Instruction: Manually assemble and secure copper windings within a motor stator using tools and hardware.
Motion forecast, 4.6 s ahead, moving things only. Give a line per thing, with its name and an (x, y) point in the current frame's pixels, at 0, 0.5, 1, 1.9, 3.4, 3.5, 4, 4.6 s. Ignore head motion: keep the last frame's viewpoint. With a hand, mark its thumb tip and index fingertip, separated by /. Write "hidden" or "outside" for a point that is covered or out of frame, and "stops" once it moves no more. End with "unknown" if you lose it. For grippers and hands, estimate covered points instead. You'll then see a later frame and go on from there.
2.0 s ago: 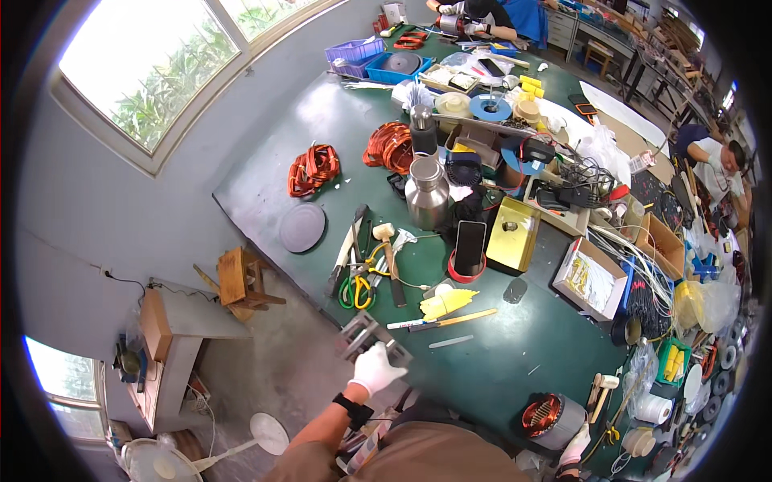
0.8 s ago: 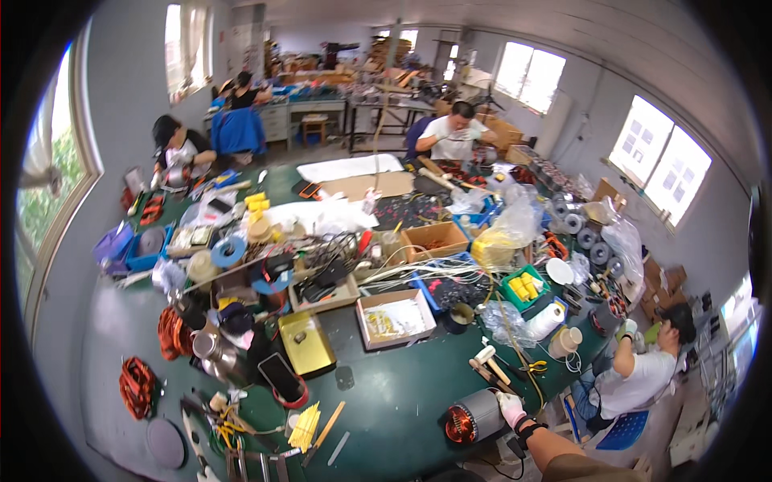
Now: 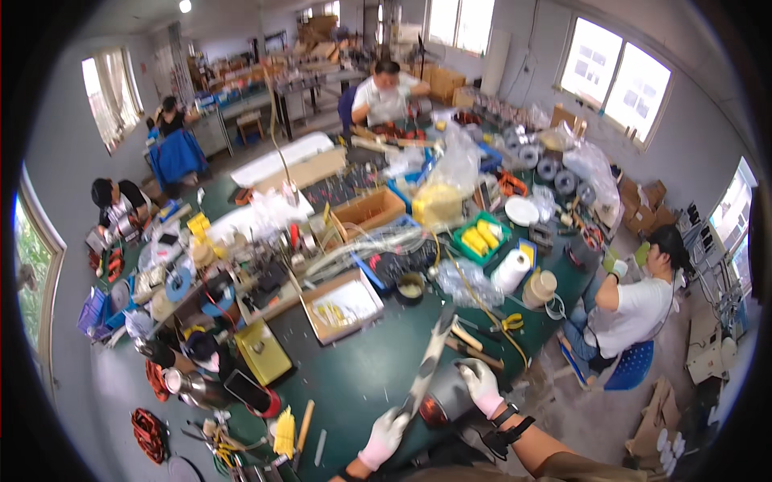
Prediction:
motor stator with copper windings: (446, 395) (447, 393) (425, 406) (401, 406) (366, 379) (364, 376) (393, 414) (384, 403)
long black and cream flat bar: (428, 364) (491, 359) (445, 355) (428, 373) (392, 355) (392, 340) (408, 361) (407, 373)
left hand: (405, 418)/(402, 414) (416, 415)/(416, 417) (400, 413)/(411, 416) (370, 410)/(380, 414) (349, 396)/(353, 392) (347, 392)/(352, 389) (359, 421)/(371, 420) (345, 402)/(363, 401)
right hand: (460, 370)/(459, 367) (485, 387)/(488, 380) (446, 384)/(448, 381) (444, 411)/(449, 393) (411, 385)/(415, 370) (406, 371)/(409, 354) (430, 398)/(430, 370) (426, 402)/(430, 384)

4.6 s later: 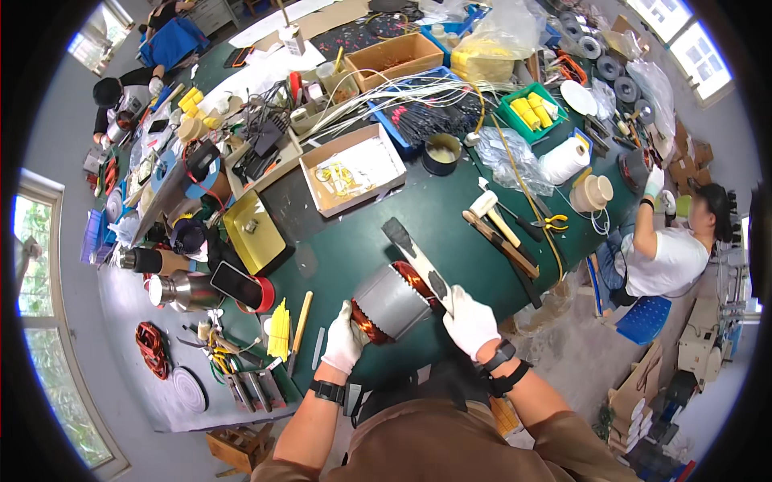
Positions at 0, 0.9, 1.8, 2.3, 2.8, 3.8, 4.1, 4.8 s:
motor stator with copper windings: (393, 300) (396, 315) (385, 304) (394, 312) (392, 309) (372, 306) (384, 318) (375, 322)
long black and cream flat bar: (426, 271) (409, 256) (414, 268) (404, 278) (427, 255) (389, 261) (441, 273) (468, 284)
left hand: (346, 298)/(369, 295) (361, 329)/(377, 329) (347, 321)/(360, 321) (372, 335)/(377, 339) (366, 334)/(370, 338) (340, 324)/(358, 314) (361, 360)/(363, 354) (344, 313)/(339, 318)
right hand: (444, 310)/(452, 286) (438, 300)/(440, 268) (439, 306)/(445, 289) (442, 310)/(445, 292) (453, 304)/(459, 290) (409, 292)/(403, 273) (457, 310)/(457, 286) (408, 340)/(402, 339)

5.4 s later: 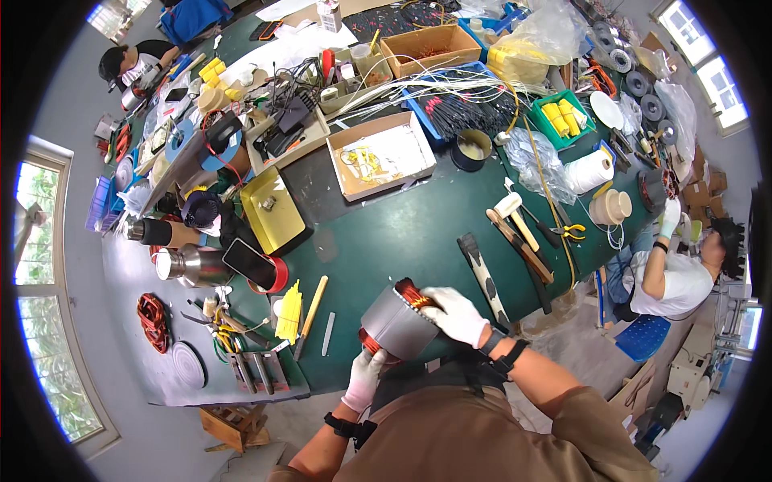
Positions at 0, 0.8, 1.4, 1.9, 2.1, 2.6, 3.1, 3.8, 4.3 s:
motor stator with copper windings: (399, 322) (413, 327) (411, 326) (393, 315) (379, 305) (360, 289) (344, 276) (393, 320) (373, 309)
long black and cream flat bar: (485, 282) (426, 302) (440, 287) (427, 288) (414, 271) (382, 251) (365, 235) (420, 282) (390, 279)
left hand: (382, 350)/(387, 341) (411, 364)/(410, 352) (405, 362)/(406, 354) (363, 331)/(376, 328) (345, 325)/(354, 312) (337, 314)/(340, 298) (323, 301)/(322, 288) (345, 323)/(367, 317) (344, 328)/(351, 314)
right hand: (428, 306)/(433, 294) (457, 343)/(466, 323) (470, 330)/(479, 320) (452, 327)/(461, 318) (439, 318)/(447, 303) (408, 297)/(417, 283) (379, 271)/(376, 253) (446, 319)/(451, 302) (417, 308)/(424, 291)

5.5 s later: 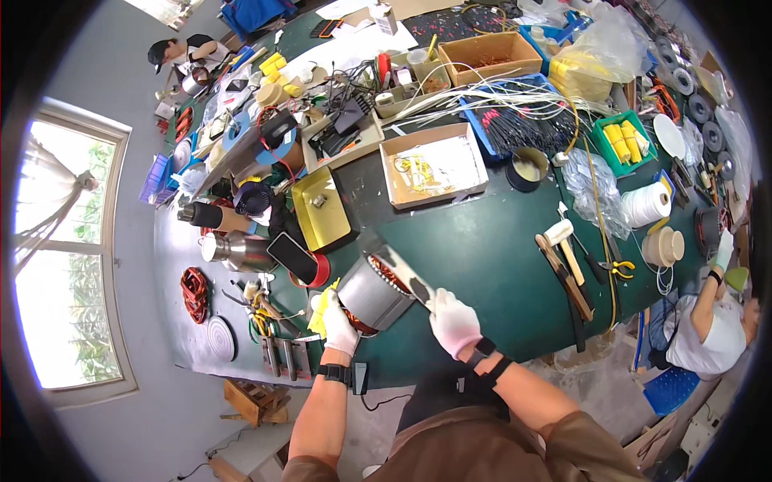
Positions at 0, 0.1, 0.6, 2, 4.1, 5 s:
motor stator with copper windings: (375, 292) (370, 295) (392, 300) (399, 296) (431, 268) (433, 212)
long black and cream flat bar: (407, 276) (428, 275) (537, 268) stops
round grey disc: (221, 337) (221, 337) (221, 337) (234, 333) (415, 339) (427, 319)
left hand: (330, 289)/(344, 283) (325, 291)/(339, 285) (367, 309)/(375, 305) (227, 342)/(227, 349) (391, 333)/(385, 324) (350, 397)/(352, 393)
right hand: (433, 309)/(439, 298) (454, 307)/(456, 298) (468, 292)/(474, 275) (423, 252)/(433, 254) (472, 267)/(467, 267) (463, 325)/(463, 314)

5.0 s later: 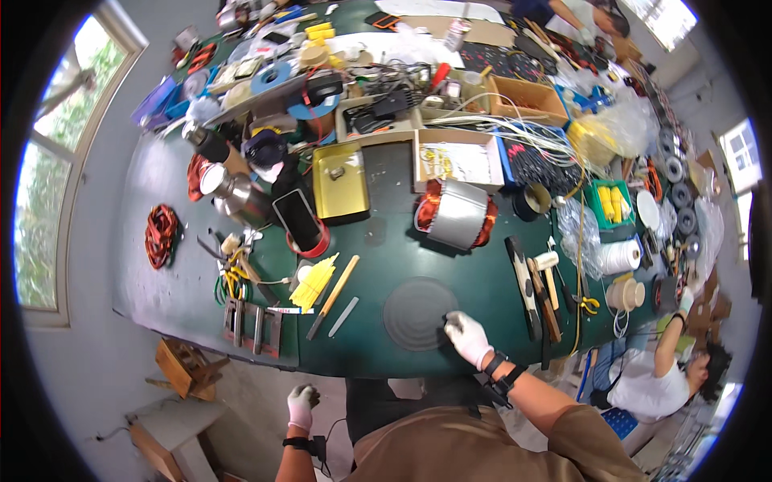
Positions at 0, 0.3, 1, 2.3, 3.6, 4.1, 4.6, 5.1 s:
dark navy cloth: hidden hidden hidden (257, 360) hidden (296, 404) (454, 347) (497, 336)
left hand: (308, 387)/(310, 383) (283, 364)/(288, 360) (296, 339)/(303, 332) (260, 366)/(259, 365) (304, 356)/(307, 351) (297, 399)/(301, 387) (419, 373)/(429, 354) (489, 331)/(490, 308)
right hand: (448, 327)/(448, 317) (423, 355)/(426, 344) (418, 355)/(418, 351) (403, 347)/(413, 350) (405, 370)/(412, 373) (386, 369)/(393, 361) (471, 340)/(461, 323) (518, 354)/(516, 334)

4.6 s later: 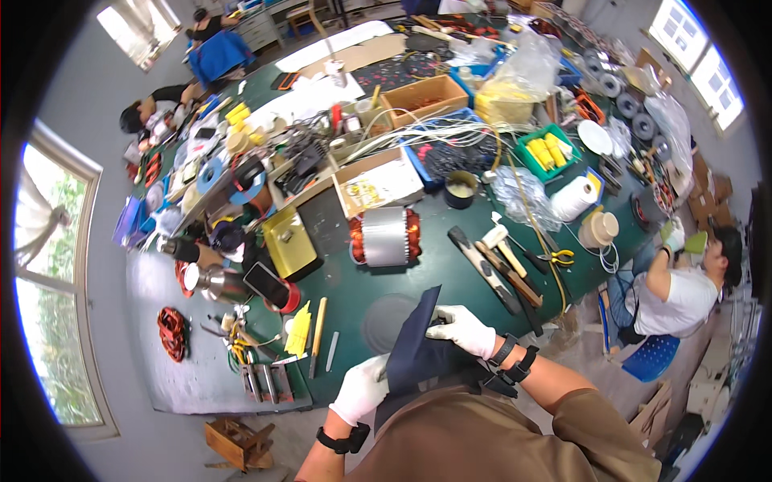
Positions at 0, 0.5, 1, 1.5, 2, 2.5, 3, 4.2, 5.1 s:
dark navy cloth: (416, 346) (447, 325) (444, 304) (439, 314) (431, 323) (441, 318) (437, 315) (431, 326) (415, 327)
left hand: (392, 376)/(396, 358) (438, 323)/(435, 302) (452, 348)/(456, 329) (390, 320)/(379, 314) (380, 371)/(384, 366) (397, 333)/(401, 328) (390, 322)/(376, 300) (381, 375)/(384, 364) (398, 386)/(401, 384)
right hand: (428, 335)/(418, 324) (474, 335)/(464, 318) (469, 343)/(465, 321) (503, 305)/(505, 292) (487, 364)/(486, 359) (492, 341)/(496, 333) (477, 330)/(498, 315) (466, 368)/(467, 366) (469, 342)/(463, 337)

